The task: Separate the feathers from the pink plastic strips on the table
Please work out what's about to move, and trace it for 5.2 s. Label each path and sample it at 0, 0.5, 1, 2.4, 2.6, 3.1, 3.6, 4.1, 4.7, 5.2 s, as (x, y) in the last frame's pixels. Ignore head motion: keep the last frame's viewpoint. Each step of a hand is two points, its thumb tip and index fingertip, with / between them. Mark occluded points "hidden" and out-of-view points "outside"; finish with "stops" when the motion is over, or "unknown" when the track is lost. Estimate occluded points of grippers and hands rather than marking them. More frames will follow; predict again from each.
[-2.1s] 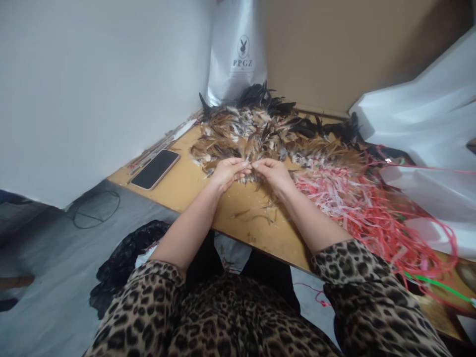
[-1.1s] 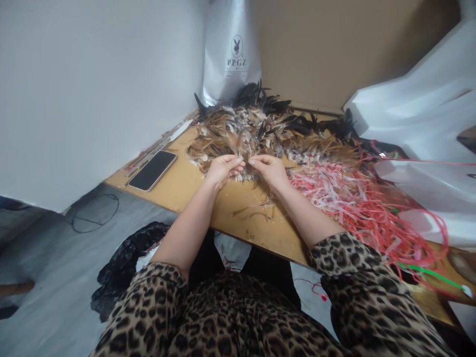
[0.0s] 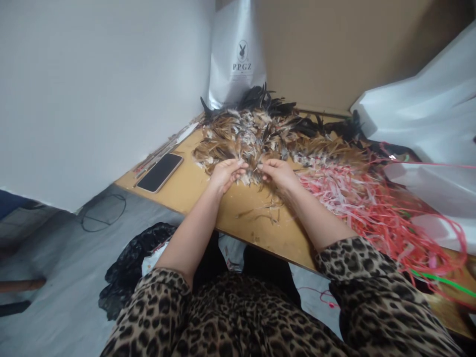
small bunch of brown feathers: (242, 154) (250, 161) (229, 148) (245, 159) (245, 158) (248, 159) (248, 156) (237, 148) stops
left hand: (243, 163)/(244, 163) (252, 169)/(253, 171) (236, 155)/(236, 156) (248, 167)/(247, 168) (247, 166)/(247, 167) (248, 167)/(248, 168) (251, 170)/(250, 171) (242, 161)/(242, 164) stops
right hand: (257, 166)/(261, 170) (254, 166)/(257, 171) (248, 170)/(247, 172) (252, 158)/(256, 163) (255, 156)/(258, 161) (248, 162)/(250, 165) (248, 161)/(252, 165) (252, 174)/(253, 177) (259, 174)/(261, 176) (267, 166)/(263, 162)

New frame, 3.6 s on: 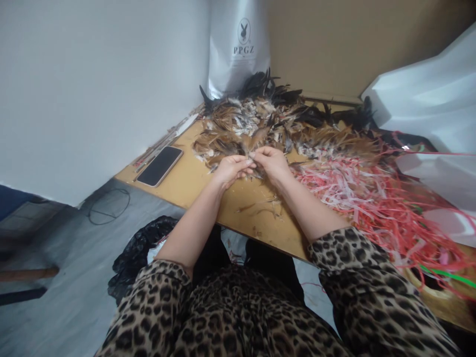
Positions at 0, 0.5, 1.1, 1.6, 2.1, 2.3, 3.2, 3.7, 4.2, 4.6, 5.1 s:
small bunch of brown feathers: (251, 148) (239, 138) (238, 139) (238, 139) (239, 139) (239, 140) (245, 150) (244, 149) (240, 144) (247, 150) (251, 149)
left hand: (253, 162)/(253, 163) (244, 152)/(243, 156) (243, 152)/(242, 154) (244, 152)/(242, 155) (245, 153)/(244, 155) (245, 154)/(244, 156) (247, 161)/(251, 159) (246, 161)/(249, 159) (244, 159)/(244, 155) (249, 161)/(250, 160) (253, 163)/(252, 164)
right hand: (250, 153)/(254, 156) (254, 167)/(256, 169) (262, 166)/(264, 169) (271, 158)/(267, 154) (268, 163)/(267, 162) (268, 163)/(268, 163) (254, 153)/(256, 154) (257, 153)/(257, 153) stops

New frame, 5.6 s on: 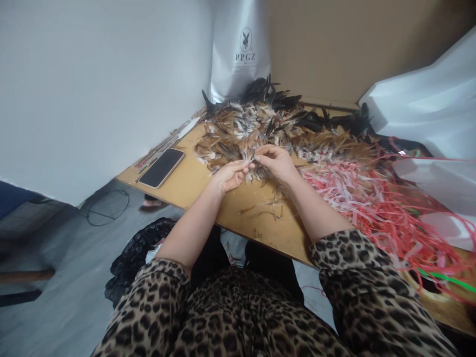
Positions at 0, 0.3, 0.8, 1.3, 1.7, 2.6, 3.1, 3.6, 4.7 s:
small bunch of brown feathers: (248, 154) (248, 155) (251, 147) (252, 147) (235, 140) (249, 151) (245, 149) (249, 150) (253, 150)
left hand: (248, 164)/(251, 162) (250, 165)/(252, 163) (252, 159)/(251, 161) (254, 163)/(253, 165) (240, 152)/(240, 153) (250, 163)/(251, 162) (248, 161)/(248, 161) (250, 161)/(251, 161) (257, 166)/(257, 168)
right hand: (255, 157)/(257, 157) (253, 159)/(256, 159) (252, 156)/(255, 158) (252, 157)/(254, 158) (246, 180)/(252, 182) (258, 153)/(259, 156) (255, 154)/(252, 155) (254, 155)/(256, 157) (250, 157)/(257, 164)

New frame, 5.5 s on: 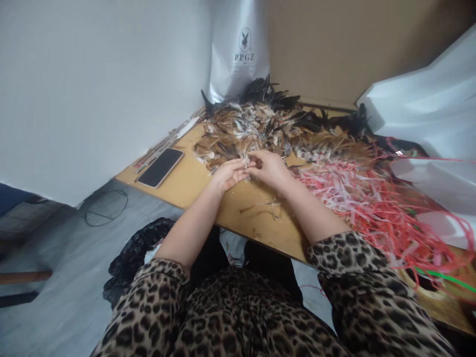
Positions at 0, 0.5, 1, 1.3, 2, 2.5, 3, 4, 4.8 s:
small bunch of brown feathers: (245, 152) (246, 152) (252, 152) (251, 152) (238, 143) (246, 149) (248, 147) (240, 146) (244, 150)
left hand: (247, 162)/(250, 160) (250, 162)/(252, 162) (254, 166)/(256, 167) (255, 165)/(254, 167) (242, 154)/(243, 154) (247, 158)/(248, 158) (249, 159)/(251, 160) (242, 158)/(243, 157) (243, 161)/(245, 160)
right hand: (250, 168)/(247, 155) (249, 166)/(249, 158) (251, 159)/(254, 162) (252, 158)/(254, 161) (248, 171)/(252, 172) (256, 154)/(259, 158) (255, 152)/(260, 157) (264, 157)/(264, 161) (261, 160)/(261, 160)

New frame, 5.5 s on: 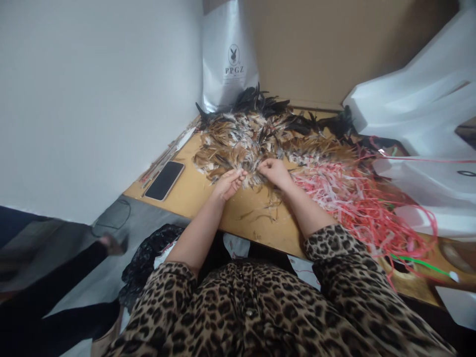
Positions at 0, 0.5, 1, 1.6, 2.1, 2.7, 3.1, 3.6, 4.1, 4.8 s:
small bunch of brown feathers: (239, 162) (239, 162) (239, 163) (247, 166) (249, 165) stops
left hand: (242, 172)/(242, 171) (242, 172)/(243, 172) (240, 173)/(241, 171) (246, 175)/(248, 175) (247, 175)/(248, 175) (251, 176)/(251, 179) stops
right hand: (259, 169)/(259, 171) (249, 164)/(251, 162) (257, 171)/(253, 169) (258, 174)/(259, 178) (253, 183)/(255, 184) (255, 175)/(259, 178) (255, 174)/(257, 178) (254, 176)/(255, 179) (254, 172)/(258, 176) (256, 169)/(259, 173)

